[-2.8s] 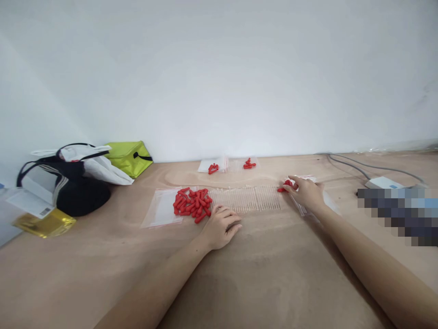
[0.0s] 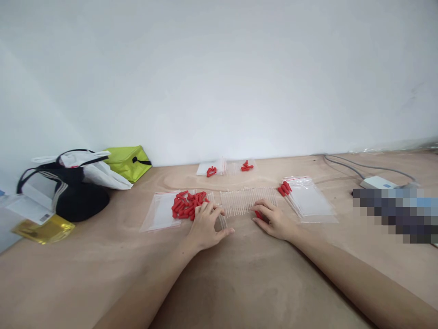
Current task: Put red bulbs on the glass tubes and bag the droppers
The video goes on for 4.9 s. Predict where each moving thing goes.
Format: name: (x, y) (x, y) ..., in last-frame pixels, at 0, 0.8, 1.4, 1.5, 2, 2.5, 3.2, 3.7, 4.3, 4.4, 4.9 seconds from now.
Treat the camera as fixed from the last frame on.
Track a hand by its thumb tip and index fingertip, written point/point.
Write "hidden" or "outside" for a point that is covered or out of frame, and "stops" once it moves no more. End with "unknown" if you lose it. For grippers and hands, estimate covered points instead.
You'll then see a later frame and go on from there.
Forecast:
red rubber bulb: (259, 215) (259, 214) (256, 215) (253, 216) (249, 221) (247, 224) (247, 225) (251, 218) (247, 223) (248, 223) (255, 199)
clear glass tube: (223, 222) (215, 222) (223, 234) (224, 232) (236, 220) (237, 222) (238, 223) (240, 218) (238, 222) (239, 222) (243, 209)
left hand: (232, 230)/(224, 218) (217, 227)/(220, 221) (221, 235)/(217, 239) (225, 233)/(223, 237) (234, 221)/(235, 222) (232, 222)/(238, 224) (232, 223)/(238, 227) (233, 219)/(235, 220) (234, 221)/(236, 226) (235, 222)/(236, 226) (237, 222)/(239, 214)
right hand: (257, 219)/(250, 212) (257, 219)/(250, 213) (255, 219)/(248, 214) (252, 220)/(245, 216) (245, 225)/(241, 222) (246, 225)/(241, 225) (246, 228)/(242, 229) (247, 221)/(245, 217) (244, 225)/(244, 225) (243, 226)/(244, 226) (251, 202)/(249, 195)

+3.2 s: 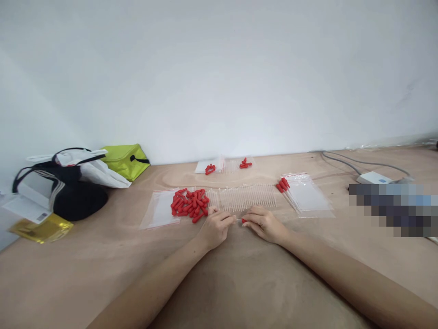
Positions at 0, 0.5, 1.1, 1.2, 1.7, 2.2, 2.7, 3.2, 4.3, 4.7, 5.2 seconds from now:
red rubber bulb: (245, 221) (249, 214) (245, 219) (246, 219) (253, 195) (278, 182) (275, 186) stops
clear glass tube: (237, 219) (238, 214) (237, 218) (237, 218) (242, 206) (285, 202) hidden hidden (284, 199) stops
red rubber bulb: hidden hidden hidden hidden hidden hidden hidden (199, 203) (232, 219) (233, 219) (235, 225)
clear glass tube: hidden hidden hidden hidden hidden hidden hidden hidden (249, 215) (246, 218) (245, 223)
left hand: (230, 219)/(237, 223) (232, 216)/(234, 216) (233, 218)/(234, 222) (233, 218)/(235, 223) (236, 218)/(238, 211) (235, 219)/(237, 220) (218, 209)/(218, 209) (205, 205)/(202, 201) (235, 223)/(231, 220) (236, 221)/(239, 220) (238, 225)/(239, 229)
right hand: (244, 225)/(240, 225) (245, 218)/(244, 214) (242, 222)/(243, 222) (242, 222)/(242, 222) (249, 198)/(247, 191) (275, 184)/(276, 181) (275, 190)/(280, 196) (278, 189)/(280, 193) (257, 218)/(250, 219) (254, 220)/(247, 221) (254, 220)/(245, 222)

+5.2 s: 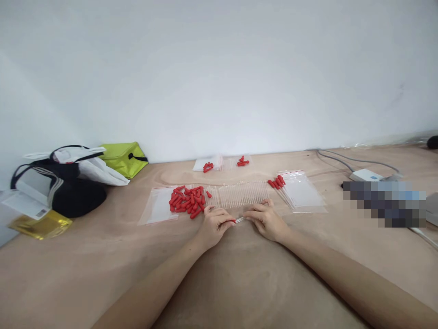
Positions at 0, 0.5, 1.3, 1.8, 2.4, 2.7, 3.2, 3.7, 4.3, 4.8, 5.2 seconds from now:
red rubber bulb: (231, 221) (230, 220) (230, 219) (272, 181) (272, 181) hidden hidden hidden hidden hidden hidden
clear glass tube: (242, 219) (242, 220) (239, 219) (277, 191) hidden hidden hidden hidden hidden hidden hidden
red rubber bulb: (209, 195) (209, 195) (209, 195) (209, 195) (209, 195) (209, 195) (219, 199) (224, 210) (225, 217) stops
clear glass tube: hidden hidden hidden hidden hidden hidden (257, 190) (237, 211) (237, 216) stops
left hand: (235, 221)/(236, 225) (236, 221)/(234, 224) (233, 219)/(234, 222) (226, 215)/(227, 204) (210, 202)/(207, 199) (215, 192)/(206, 195) (218, 203)/(218, 205) (222, 213)/(229, 210) (227, 216)/(230, 218) (228, 218)/(229, 223) (229, 220)/(229, 222)
right hand: (250, 216)/(241, 218) (248, 218)/(245, 222) (243, 222)/(240, 223) (278, 191)/(279, 189) (275, 191)/(276, 194) (271, 189)/(273, 195) (258, 191)/(257, 193) (252, 215)/(238, 212) (245, 219)/(238, 218) (246, 217)/(241, 221) (245, 219)/(244, 226)

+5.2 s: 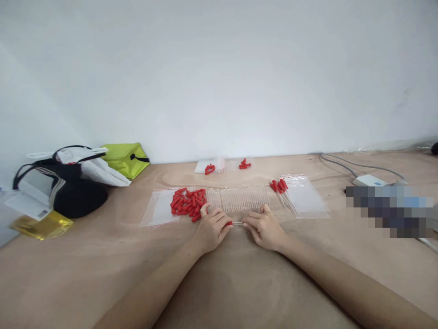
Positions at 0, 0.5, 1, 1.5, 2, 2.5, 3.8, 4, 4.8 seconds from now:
red rubber bulb: (229, 223) (230, 222) (269, 185) stops
clear glass tube: (239, 223) (238, 222) (276, 196) stops
red rubber bulb: hidden hidden hidden (203, 206) (201, 209) (231, 219) (234, 222) (234, 222) (231, 218)
clear glass tube: hidden hidden hidden hidden (265, 193) (254, 202) (245, 221) (246, 219) (243, 217)
left hand: (232, 224)/(231, 226) (233, 223)/(234, 225) (220, 214)/(220, 206) (211, 205)/(205, 205) (210, 212)/(201, 213) (227, 221)/(229, 219) (235, 221)/(237, 225) (239, 224)/(240, 227) (232, 217)/(235, 219)
right hand: (247, 223)/(246, 230) (241, 223)/(240, 228) (275, 192)/(275, 191) (268, 193)/(270, 197) (268, 193)/(269, 200) (261, 207)/(256, 204) (253, 219)/(249, 221) stops

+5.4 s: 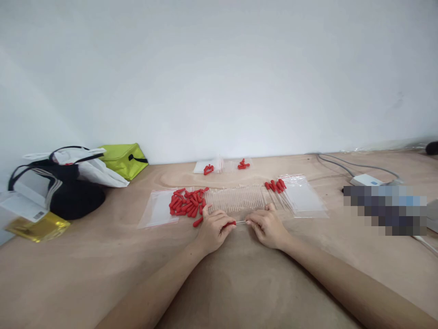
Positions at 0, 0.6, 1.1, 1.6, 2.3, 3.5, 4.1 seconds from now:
red rubber bulb: (231, 223) (232, 224) (233, 214) (275, 182) (275, 181) hidden hidden
clear glass tube: (242, 222) (241, 224) (248, 214) (280, 193) hidden hidden hidden
red rubber bulb: (198, 222) (198, 222) (198, 222) (201, 218) (202, 217) (225, 212) (229, 220)
clear glass tube: hidden hidden hidden hidden (268, 196) (243, 211) (239, 219)
left hand: (234, 223)/(235, 225) (235, 225)/(236, 227) (229, 218)/(229, 206) (208, 220)/(206, 216) (203, 218)/(206, 218) (228, 214)/(229, 210) (231, 220)/(233, 222)
right hand: (249, 220)/(247, 226) (245, 221)/(245, 230) (250, 212)/(250, 217) (280, 190)/(281, 190) (270, 194)/(270, 193) (251, 215)/(241, 213) (251, 219)/(239, 219)

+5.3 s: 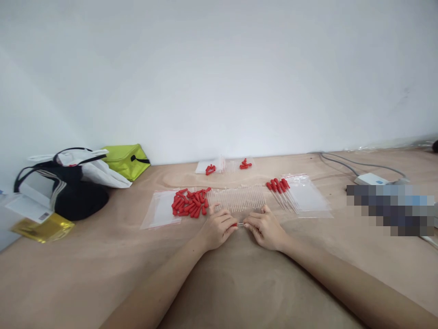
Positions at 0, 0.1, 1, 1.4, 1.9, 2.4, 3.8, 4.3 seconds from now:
red rubber bulb: (235, 225) (234, 223) (265, 186) stops
clear glass tube: (242, 225) (241, 223) (270, 196) (271, 196) stops
red rubber bulb: hidden hidden hidden (200, 205) (201, 202) (233, 219) (235, 223) (235, 225)
clear glass tube: hidden hidden hidden hidden (265, 190) (251, 217) (246, 222) (244, 225)
left hand: (237, 225)/(238, 228) (236, 223)/(237, 224) (221, 207)/(218, 202) (209, 209)/(203, 205) (205, 200)/(203, 204) (230, 223)/(232, 221) (240, 223)/(239, 226) (241, 226)/(239, 228)
right hand: (247, 224)/(245, 229) (247, 225)/(246, 228) (267, 193)/(269, 196) (265, 194)/(267, 197) (267, 193)/(269, 197) (260, 220)/(253, 219) (254, 222)/(250, 227) (247, 223)/(246, 232)

